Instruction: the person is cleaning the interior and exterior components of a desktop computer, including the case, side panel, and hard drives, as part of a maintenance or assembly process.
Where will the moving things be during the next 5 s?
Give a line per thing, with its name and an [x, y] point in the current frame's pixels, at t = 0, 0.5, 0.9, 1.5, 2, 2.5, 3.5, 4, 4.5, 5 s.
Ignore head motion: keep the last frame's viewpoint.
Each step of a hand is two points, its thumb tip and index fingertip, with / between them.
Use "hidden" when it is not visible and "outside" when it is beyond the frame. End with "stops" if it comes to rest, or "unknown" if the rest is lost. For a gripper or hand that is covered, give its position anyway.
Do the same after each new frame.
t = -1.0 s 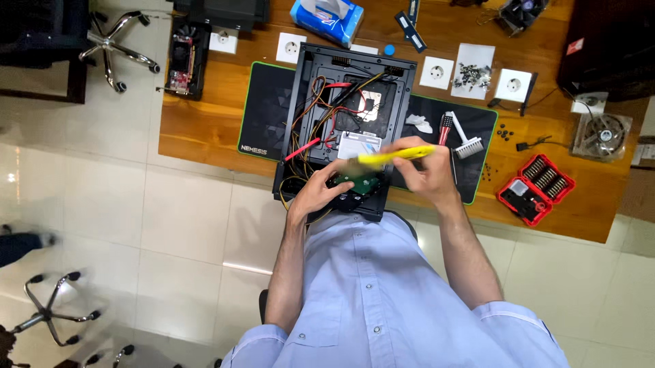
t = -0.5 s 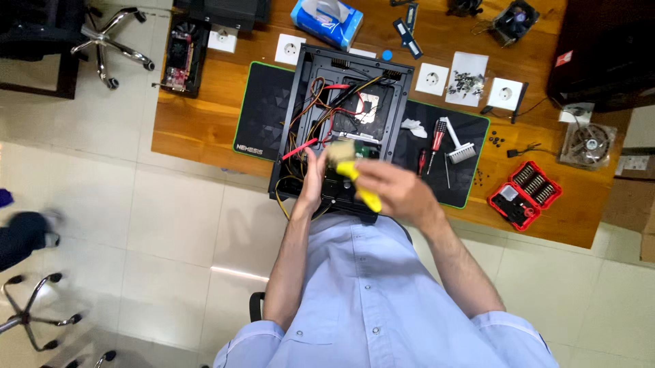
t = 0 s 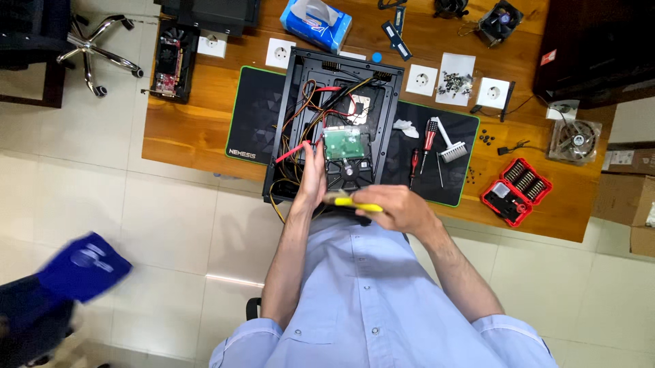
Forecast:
yellow-handled paintbrush: [351, 202] [357, 196] [390, 181] [384, 159] [381, 172] [360, 179] [362, 174] [352, 180] [327, 178] [302, 180]
hard drive with green circuit board: [347, 158] [333, 145] [333, 141] [324, 163] [318, 176] [308, 184] [310, 167] [313, 175] [292, 174] [293, 162]
left hand: [301, 143]/[321, 139] [311, 139]/[305, 137] [319, 132]/[326, 134] [314, 142]/[320, 140] [317, 171]/[317, 137] [308, 187]/[319, 175] [319, 165]/[318, 147] [299, 137]/[326, 159] [301, 134]/[320, 164] [306, 127]/[320, 140]
right hand: [357, 212]/[347, 203] [363, 206]/[360, 193] [387, 199]/[387, 185] [391, 170]/[391, 160] [393, 182]/[390, 172] [374, 178]/[370, 171] [356, 175]/[356, 171] [378, 182]/[368, 176] [324, 191]/[328, 177] [292, 196]/[293, 182]

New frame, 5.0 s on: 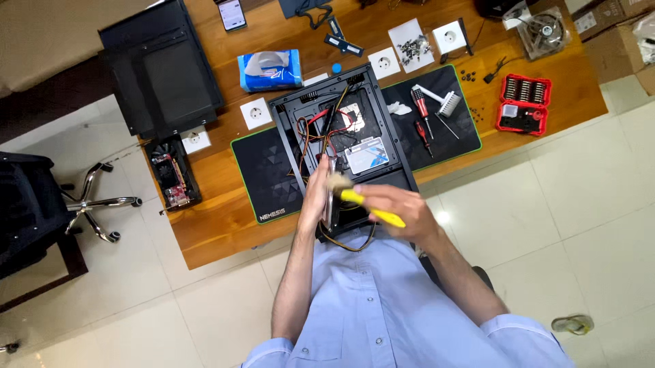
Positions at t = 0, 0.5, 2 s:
yellow-handled paintbrush: [364, 201] [366, 214] [453, 151]
hard drive with green circuit board: [330, 194] [332, 182] [382, 193]
left hand: [324, 158]/[339, 162] [325, 148]/[342, 166] [370, 169]/[402, 170]
right hand: [365, 219]/[358, 207] [377, 217]/[370, 207] [474, 153]/[471, 151]

